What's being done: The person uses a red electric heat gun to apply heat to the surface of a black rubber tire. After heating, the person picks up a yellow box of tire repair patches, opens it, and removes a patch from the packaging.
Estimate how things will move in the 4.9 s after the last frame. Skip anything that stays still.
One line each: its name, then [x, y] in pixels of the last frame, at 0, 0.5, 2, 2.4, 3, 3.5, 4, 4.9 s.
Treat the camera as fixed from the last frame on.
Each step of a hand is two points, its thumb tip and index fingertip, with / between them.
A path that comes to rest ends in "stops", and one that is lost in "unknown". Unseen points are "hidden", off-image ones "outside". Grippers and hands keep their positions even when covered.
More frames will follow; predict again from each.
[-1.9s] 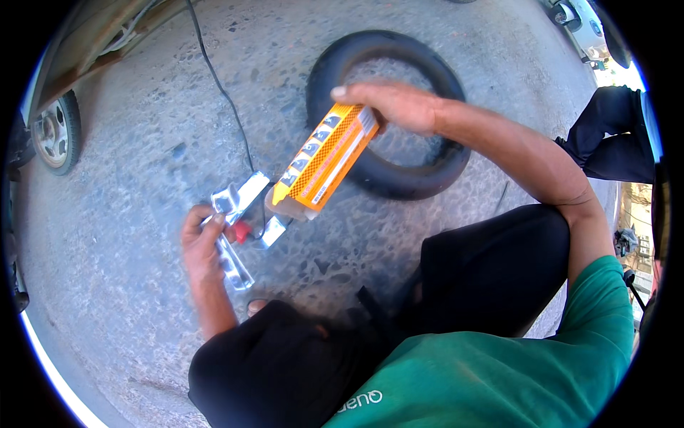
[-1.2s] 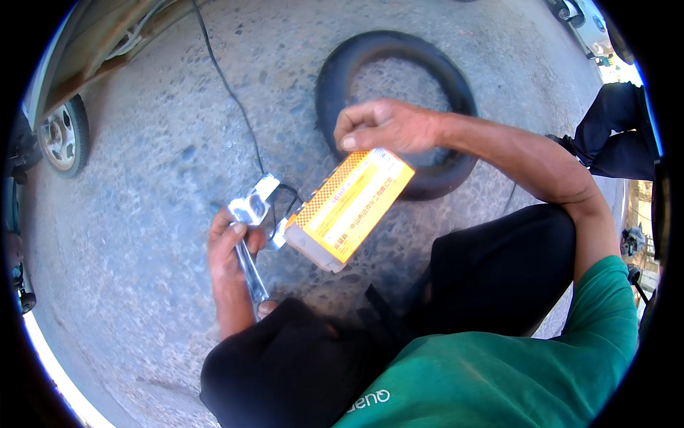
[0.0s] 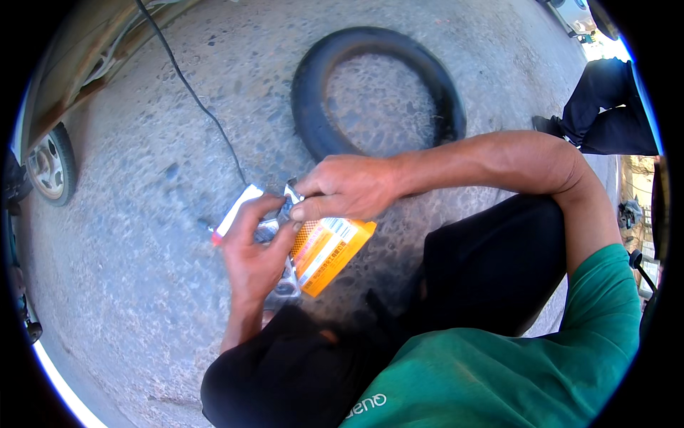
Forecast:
yellow patch box: [329, 251] [333, 251] [327, 237] [328, 239] [330, 241] [330, 250] stops
long foil strip of patches: [286, 267] [285, 271] [290, 274] [293, 275] [293, 276] [294, 279] [291, 277] [292, 283]
left hand: [290, 223]/[281, 203] [296, 230]/[285, 211] [292, 222]/[291, 217] [295, 221]/[295, 214] [286, 225]/[285, 221] [289, 227]/[285, 226] [284, 228]/[280, 223] [292, 230]/[290, 225]
right hand: [295, 219]/[312, 216] [305, 215]/[320, 213] [312, 217]/[313, 211] [310, 218]/[315, 207] [305, 218]/[304, 206] [302, 223]/[305, 212] [308, 220]/[306, 211] [309, 224]/[307, 218]

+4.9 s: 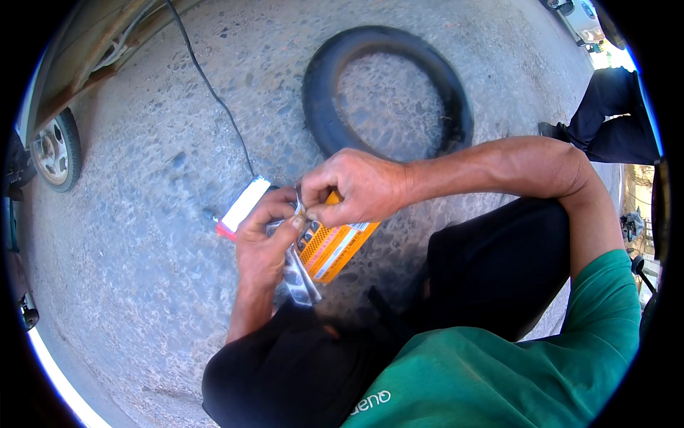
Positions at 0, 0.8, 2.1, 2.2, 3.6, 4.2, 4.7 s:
yellow patch box: [335, 244] [331, 239] [343, 213] [340, 214] [354, 263] [328, 266] [333, 220]
long foil strip of patches: [297, 274] [280, 273] [251, 237] [247, 235] [316, 197] [295, 191] [227, 204]
short foil strip of patches: [245, 203] [245, 203] [245, 203] [245, 203] [216, 195] [225, 186] [235, 174]
left hand: [299, 221]/[298, 216] [272, 217]/[273, 213] [220, 194]/[225, 194] [217, 195]/[222, 195] [218, 207]/[212, 205] [283, 205]/[282, 189] [235, 208]/[227, 189]
right hand: [318, 215]/[315, 209] [314, 205]/[310, 190] [329, 161]/[338, 172] [328, 161]/[336, 172] [333, 218]/[349, 219] [313, 213]/[321, 221] [325, 169]/[337, 186]

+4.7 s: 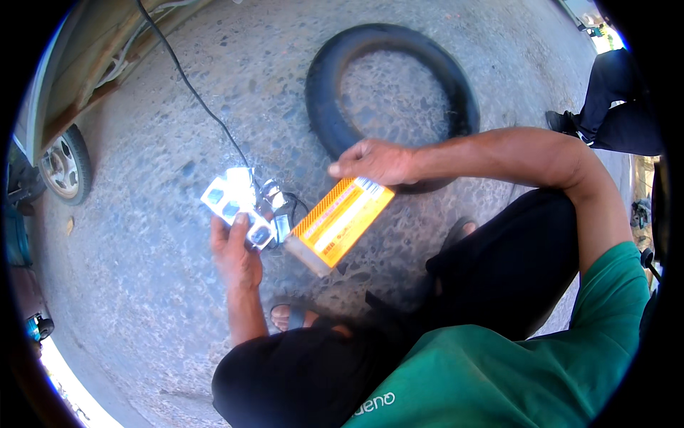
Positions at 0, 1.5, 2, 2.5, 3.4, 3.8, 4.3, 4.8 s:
yellow patch box: [340, 223] [334, 191] [323, 195] [308, 187] [307, 185] [299, 185] [301, 184] [295, 187]
long foil strip of patches: [235, 212] [289, 249] [276, 241] [253, 236] [243, 221] [240, 216] hidden hidden
short foil strip of patches: [239, 184] hidden [268, 213] [239, 213] hidden hidden hidden hidden
left hand: [243, 215]/[234, 197] [287, 237]/[290, 230] [283, 222]/[272, 205] [245, 223]/[229, 203] [261, 239]/[221, 195] [242, 233]/[214, 193] [251, 223]/[241, 192] [263, 220]/[244, 185]
right hand: [329, 172]/[342, 188] [325, 139]/[334, 154] [323, 152]/[326, 172] [312, 152]/[315, 162] [312, 139]/[308, 157] [304, 138]/[304, 155] [305, 140]/[304, 157] [302, 145]/[301, 161]

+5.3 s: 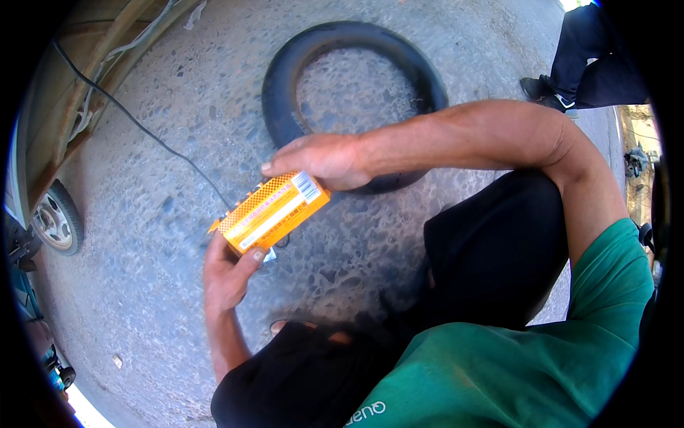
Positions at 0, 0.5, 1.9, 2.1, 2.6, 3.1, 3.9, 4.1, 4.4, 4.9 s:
yellow patch box: [271, 212] [264, 191] [275, 189] [273, 195] [271, 205] [271, 202] [276, 212] [279, 213] [278, 214] [271, 212]
rectangular tire patch: [269, 255] [269, 255] [193, 248] [213, 233] hidden hidden hidden hidden hidden hidden
left hand: [260, 250]/[246, 216] [227, 256]/[216, 232] [185, 256]/[182, 258] [202, 240]/[199, 244] [221, 236]/[222, 234] [227, 240]/[211, 220] [250, 246]/[217, 213] [251, 246]/[223, 215] [230, 243]/[223, 219] [219, 242]/[207, 217]
right hand: [258, 165]/[263, 188] [266, 141]/[275, 177] [280, 138]/[282, 174] [278, 144]/[280, 183] [276, 155]/[275, 196] [279, 148]/[276, 194] [287, 159]/[285, 204] [286, 160]/[286, 203] [287, 158]/[286, 200] [283, 153]/[288, 188]

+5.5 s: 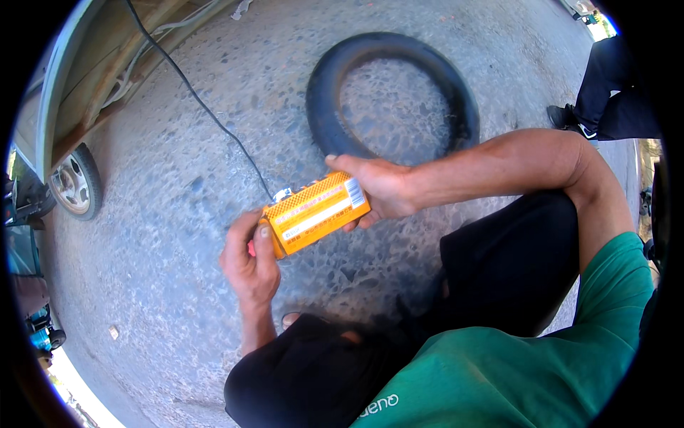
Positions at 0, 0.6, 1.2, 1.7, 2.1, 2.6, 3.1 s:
yellow patch box: [315, 214] [315, 213] [314, 214] [308, 219] [294, 218] [292, 208] [290, 211]
left hand: [262, 228]/[256, 213] [271, 242]/[256, 215] [268, 233]/[260, 213] [250, 225]/[249, 205] [245, 226]/[235, 189] [257, 225]/[224, 190] [251, 219]/[237, 190]
right hand: [329, 159]/[324, 197] [331, 160]/[323, 197] [333, 158]/[325, 197] [328, 167]/[318, 212] [320, 166]/[301, 208] [314, 165]/[297, 204] [316, 184]/[311, 225]

